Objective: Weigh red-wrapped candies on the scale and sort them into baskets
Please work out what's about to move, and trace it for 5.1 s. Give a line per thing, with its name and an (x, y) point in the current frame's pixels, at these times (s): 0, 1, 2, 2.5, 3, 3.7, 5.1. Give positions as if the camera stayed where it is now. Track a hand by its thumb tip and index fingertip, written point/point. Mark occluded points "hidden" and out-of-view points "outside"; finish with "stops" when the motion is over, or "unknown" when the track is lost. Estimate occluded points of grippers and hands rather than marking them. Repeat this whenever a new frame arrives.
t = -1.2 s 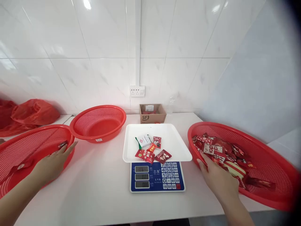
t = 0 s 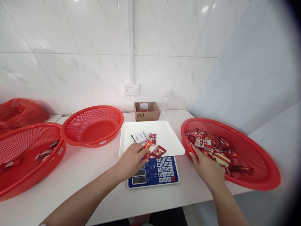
red candy packet with yellow print: (145, 154) (99, 136) stops
white packet with green edge: (139, 137) (142, 138) (107, 134) stops
orange-red candy packet: (148, 145) (148, 145) (151, 147) (134, 134) hidden hidden hidden
dark red candy packet: (159, 152) (159, 152) (159, 152) (159, 152) (159, 152) (159, 152) (123, 127)
left hand: (148, 160)/(150, 152) (142, 143)/(145, 136) (151, 149)/(153, 144) (132, 137)/(135, 134) (140, 137)/(145, 134) (118, 124)/(122, 117) (119, 131)/(122, 131)

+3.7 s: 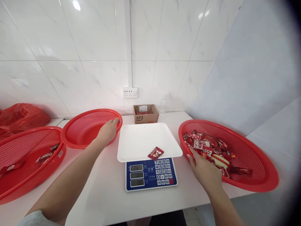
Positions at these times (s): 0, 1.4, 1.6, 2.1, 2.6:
dark red candy packet: (156, 153) (121, 130) (105, 131) hidden hidden
left hand: (116, 127)/(121, 120) (117, 134)/(120, 134) (104, 132)/(106, 131) (107, 151)/(107, 151) (109, 150)/(110, 153)
right hand: (191, 155)/(191, 150) (191, 155)/(191, 150) (191, 155)/(191, 150) (188, 150)/(186, 144) (213, 161)/(201, 150)

